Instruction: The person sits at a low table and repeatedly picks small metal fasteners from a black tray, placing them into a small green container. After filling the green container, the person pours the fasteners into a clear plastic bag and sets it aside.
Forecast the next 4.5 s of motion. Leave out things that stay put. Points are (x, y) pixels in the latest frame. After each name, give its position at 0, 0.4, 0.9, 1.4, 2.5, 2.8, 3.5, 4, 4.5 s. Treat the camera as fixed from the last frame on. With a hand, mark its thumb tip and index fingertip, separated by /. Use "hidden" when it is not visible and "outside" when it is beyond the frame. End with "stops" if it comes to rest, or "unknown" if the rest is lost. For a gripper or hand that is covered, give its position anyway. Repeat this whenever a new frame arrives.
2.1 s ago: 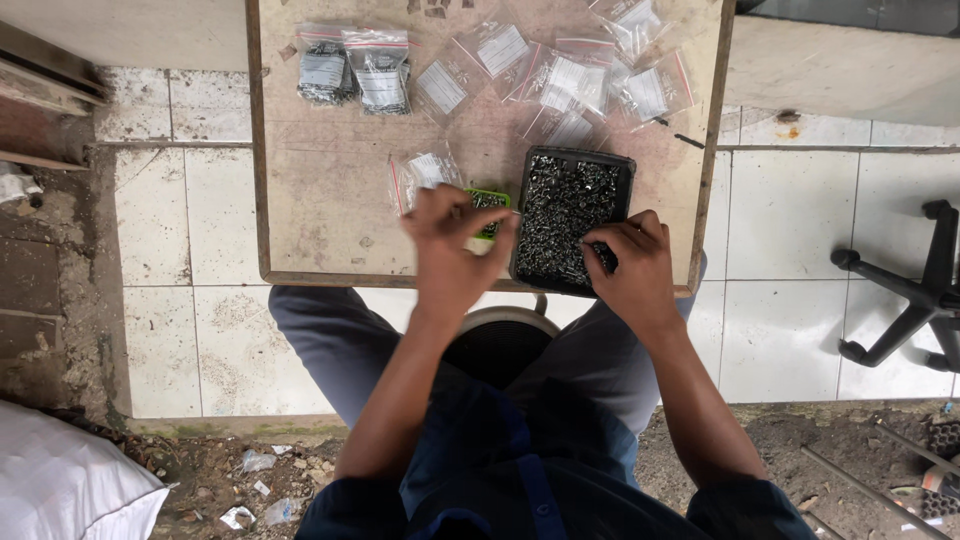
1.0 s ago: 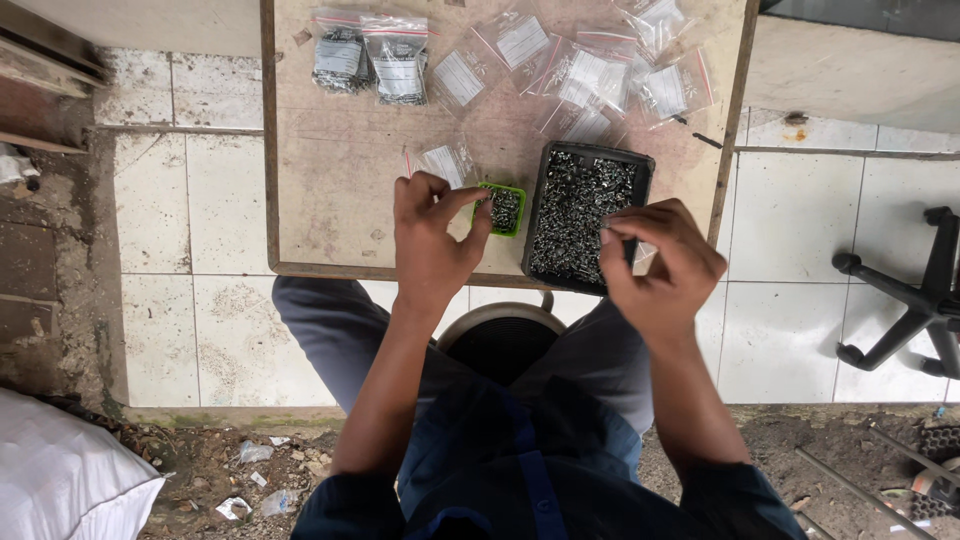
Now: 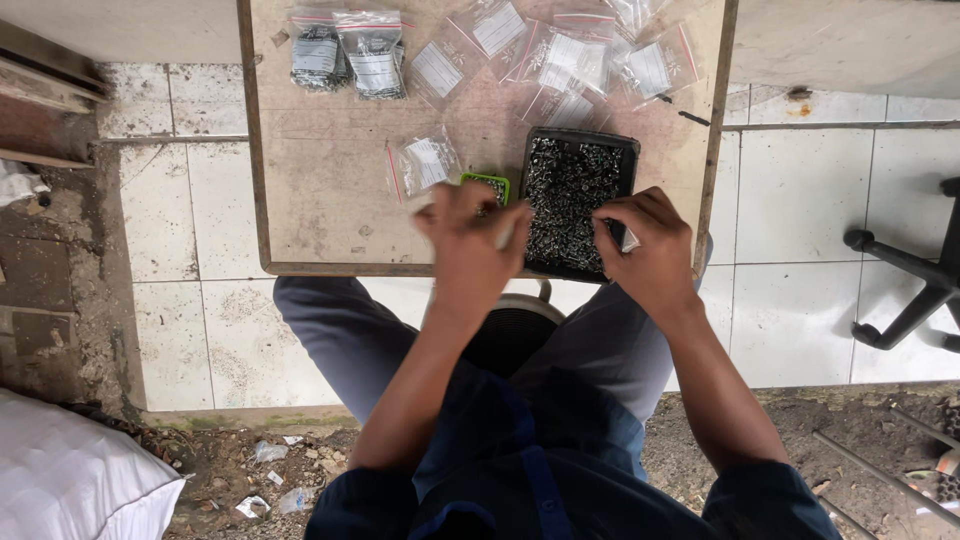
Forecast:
left hand: (526, 213)/(521, 222) (462, 200)/(453, 182) (556, 230)/(548, 229) (476, 198)/(465, 204) (557, 229)/(554, 204) (562, 230)/(549, 235) (451, 186)/(433, 174) (435, 186)/(426, 166) (569, 213)/(549, 229)
right hand: (599, 215)/(593, 215) (601, 297)/(618, 296) (580, 237)/(580, 223) (587, 208)/(585, 206) (576, 205)/(576, 183) (578, 224)/(576, 223) (553, 215)/(554, 217) (498, 202)/(498, 179) (576, 224)/(574, 215)

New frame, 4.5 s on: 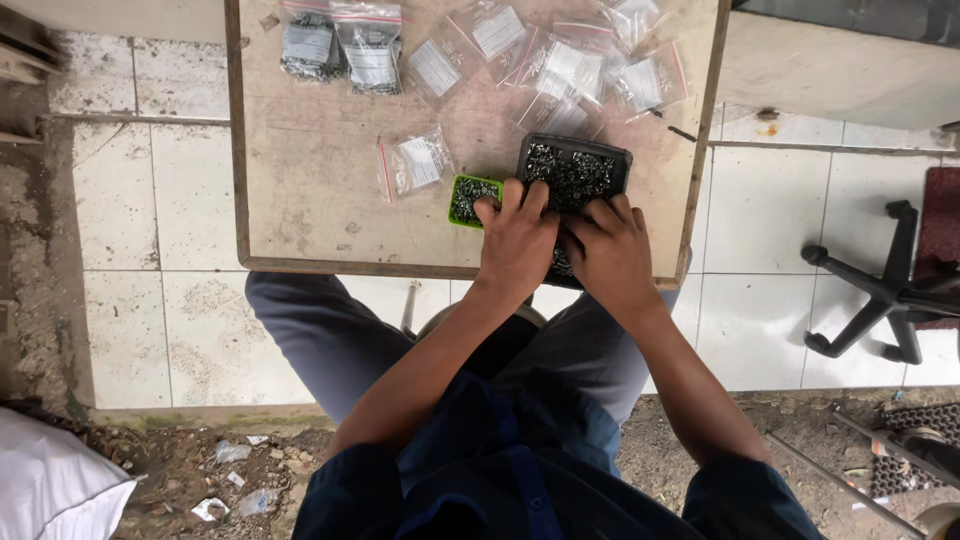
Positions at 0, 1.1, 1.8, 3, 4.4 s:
left hand: (561, 219)/(542, 234) (507, 218)/(510, 211) (505, 202)/(495, 218) (549, 222)/(532, 239) (448, 201)/(447, 196)
right hand: (568, 230)/(567, 221) (544, 219)/(548, 207) (573, 223)/(574, 228) (582, 225)/(587, 224) (513, 217)/(507, 211)

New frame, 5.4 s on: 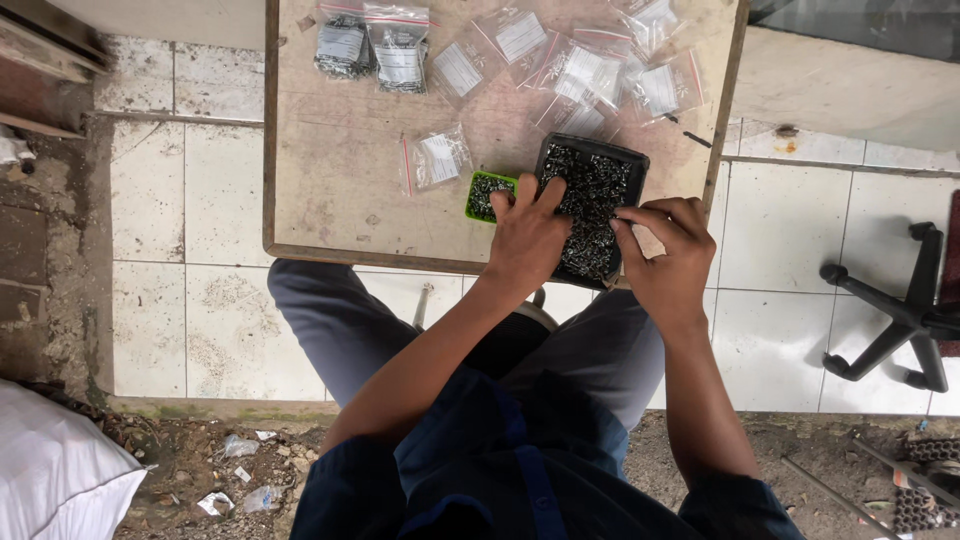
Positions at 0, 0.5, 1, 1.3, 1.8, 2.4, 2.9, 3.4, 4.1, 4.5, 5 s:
small metal fastener: hidden hidden hidden hidden hidden hidden hidden (581, 219) (609, 196) (606, 201) (609, 207)
left hand: (570, 227)/(553, 235) (545, 208)/(539, 216) (489, 193)/(487, 173) (557, 239)/(554, 229) (563, 215)/(551, 224) (469, 191)/(464, 183) (556, 233)/(556, 227) (561, 235)/(549, 248) (579, 230)/(558, 243) (574, 227)/(562, 241) (573, 231)/(566, 243)
right hand: (618, 214)/(617, 209) (628, 205)/(635, 203) (521, 221)/(530, 198) (588, 222)/(599, 199) (592, 215)/(590, 215) (591, 237)/(593, 221) (587, 232)/(591, 228) (586, 220)/(580, 216) (614, 195)/(609, 192) (611, 198)/(606, 196) (615, 205)/(610, 201)

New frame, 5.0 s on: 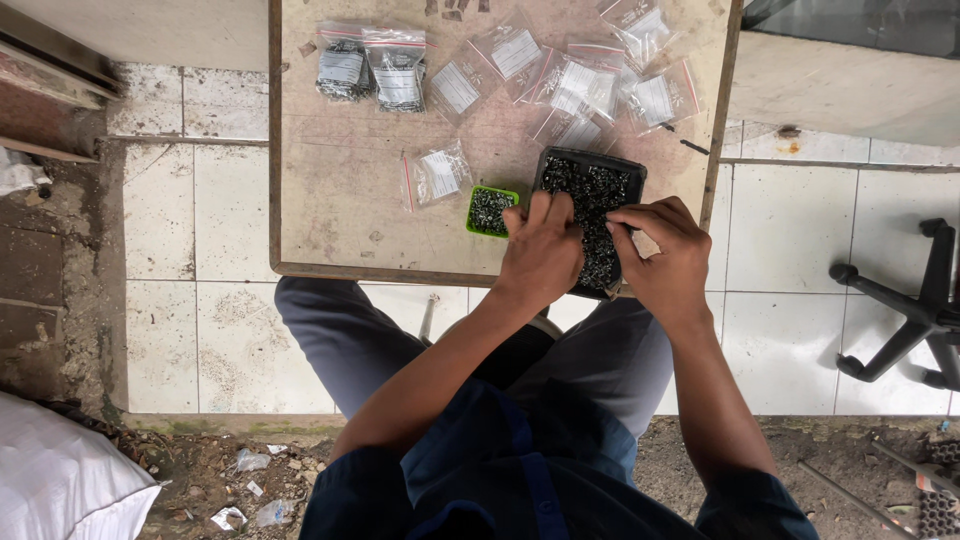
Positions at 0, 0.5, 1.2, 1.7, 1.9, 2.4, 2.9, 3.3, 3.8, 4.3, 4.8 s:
small metal fastener: (606, 219) (634, 247) hidden hidden hidden hidden hidden hidden hidden hidden hidden
left hand: (573, 242)/(566, 255) (472, 213)/(472, 200) (551, 242)/(551, 251) (581, 230)/(564, 233) (577, 227)/(558, 227) (481, 207)/(466, 208) (549, 247)/(542, 234) (556, 250)/(540, 252) (552, 242)/(549, 253) (562, 240)/(550, 250) (560, 238)/(553, 255)
right hand: (612, 217)/(606, 214) (627, 248)/(639, 251) (590, 237)/(593, 238) (597, 233)/(597, 230) (595, 230)/(597, 225) (619, 232)/(632, 234) (599, 230)/(604, 219) (591, 238)/(597, 241) (596, 233)/(600, 235) stops

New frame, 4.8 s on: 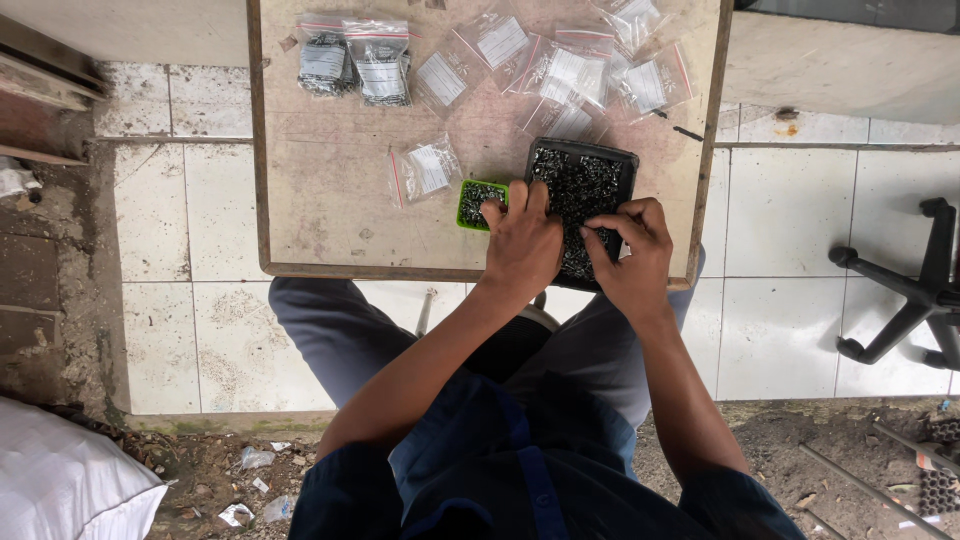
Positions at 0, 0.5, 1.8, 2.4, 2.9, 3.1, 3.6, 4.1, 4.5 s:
left hand: (551, 231)/(544, 248) (543, 239)/(537, 258) (544, 240)/(536, 232) (544, 235)/(534, 243) (544, 237)/(541, 253) (542, 246)/(540, 264) (557, 235)/(545, 248) (511, 210)/(500, 222) (462, 205)/(465, 191)
right hand: (588, 220)/(590, 223) (593, 219)/(595, 221) (574, 240)/(581, 228) (599, 228)/(599, 225) (590, 224)/(588, 223) (588, 225)/(587, 224) (588, 223)/(586, 218) (588, 227)/(589, 220) (534, 231)/(533, 229)

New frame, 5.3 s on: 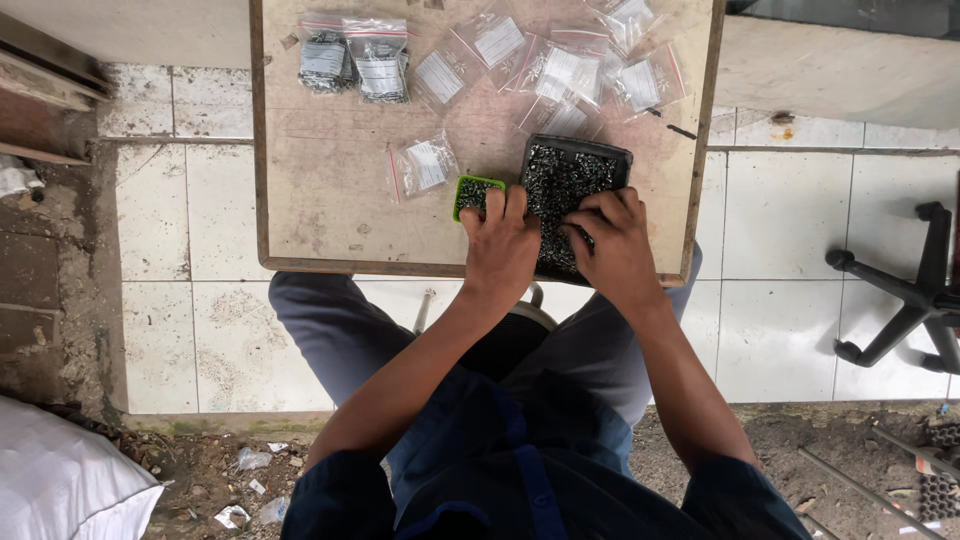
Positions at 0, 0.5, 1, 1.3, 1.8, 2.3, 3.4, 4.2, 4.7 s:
small metal fastener: hidden hidden hidden hidden hidden (566, 223) (574, 213) (587, 214) (619, 257)
left hand: (522, 226)/(522, 244) (544, 203)/(526, 212) (480, 186)/(450, 196) (443, 178)/(437, 170) (527, 240)/(521, 256) (537, 219)/(527, 227) (543, 198)/(538, 196) (550, 219)/(552, 181) (475, 199)/(460, 165)
right hand: (566, 222)/(568, 223) (576, 214)/(575, 215) (586, 239)/(593, 230) (510, 204)/(508, 195) (551, 230)/(556, 232) (570, 218)/(568, 217) (575, 211)/(576, 207) (589, 213)/(590, 206) (612, 258)/(622, 250)

